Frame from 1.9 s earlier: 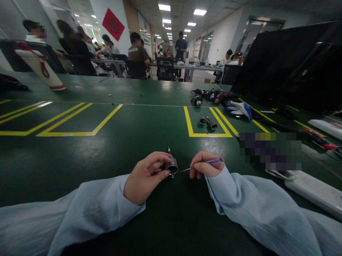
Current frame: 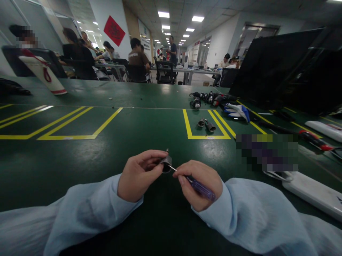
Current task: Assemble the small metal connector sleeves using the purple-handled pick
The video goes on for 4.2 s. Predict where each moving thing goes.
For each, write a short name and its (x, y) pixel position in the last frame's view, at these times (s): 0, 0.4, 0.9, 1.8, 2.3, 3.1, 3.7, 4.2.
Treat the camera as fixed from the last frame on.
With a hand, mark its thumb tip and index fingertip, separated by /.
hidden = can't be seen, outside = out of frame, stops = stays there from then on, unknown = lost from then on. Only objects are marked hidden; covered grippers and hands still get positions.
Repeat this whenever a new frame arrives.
metal connector sleeve: (166, 164) (165, 166) (158, 148) (147, 129) (148, 134) (149, 137) (151, 139) (147, 138)
purple-handled pick: (192, 182) (191, 191) (189, 174) (168, 130) (165, 133) (165, 137) stops
left hand: (167, 167)/(169, 156) (165, 166)/(170, 159) (159, 147)/(161, 142) (157, 133)/(153, 128) (157, 136)/(152, 135) (154, 138)/(151, 140) stops
right hand: (182, 179)/(174, 179) (179, 188)/(172, 184) (179, 170)/(171, 170) (169, 122)/(167, 128) (167, 131)/(165, 131) (163, 135)/(160, 137) stops

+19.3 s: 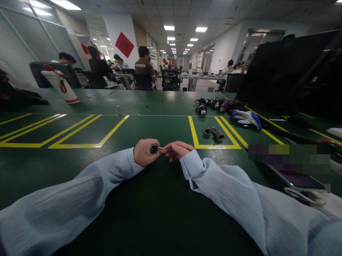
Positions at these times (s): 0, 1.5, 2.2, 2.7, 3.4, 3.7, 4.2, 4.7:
metal connector sleeve: (153, 149) (154, 148) (154, 149) (157, 177) (149, 212) (148, 218) (151, 230) (153, 220)
purple-handled pick: (172, 149) (171, 148) (174, 148) (173, 145) (166, 192) (168, 202) (178, 216) (183, 222)
left hand: (164, 151)/(158, 153) (163, 151)/(159, 151) (165, 152)/(158, 151) (167, 179)/(163, 177) outside/(180, 251) (186, 251)/(182, 254) outside outside
right hand: (170, 146)/(166, 148) (170, 145)/(165, 147) (176, 138)/(173, 147) (173, 138)/(172, 144) (154, 195)/(147, 195) (156, 210)/(149, 206) (167, 226)/(160, 218) (172, 233)/(164, 225)

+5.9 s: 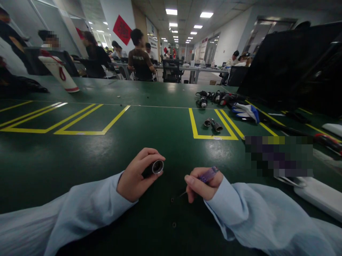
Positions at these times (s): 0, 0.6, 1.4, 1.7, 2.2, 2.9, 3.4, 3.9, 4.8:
metal connector sleeve: (157, 167) (156, 170) (160, 169) (163, 166) (165, 168) (166, 168) (167, 168) (167, 167) (167, 163)
purple-handled pick: (199, 181) (201, 180) (202, 190) (199, 203) (197, 199) (194, 200) (200, 196) (196, 194) (206, 212)
small metal ring: (173, 200) (175, 198) (179, 196) (167, 190) (164, 171) hidden hidden hidden hidden
small metal ring: (174, 225) (174, 225) (174, 225) (174, 225) (174, 225) (174, 225) (174, 225) (174, 225) (170, 177)
left hand: (159, 169)/(165, 160) (170, 198)/(179, 198) (162, 178)/(169, 159) (164, 177)/(167, 156) (167, 178)/(169, 158) (172, 168)/(173, 160) (171, 167)/(173, 160) (172, 166)/(172, 160) (170, 166)/(171, 154)
right hand: (183, 176)/(188, 192) (185, 175)/(191, 192) (184, 187)/(192, 201) (183, 205)/(183, 209) (178, 197)/(176, 197) (175, 195)/(175, 195) (180, 191)/(181, 199) (179, 197)/(189, 213) (188, 208)/(184, 207)

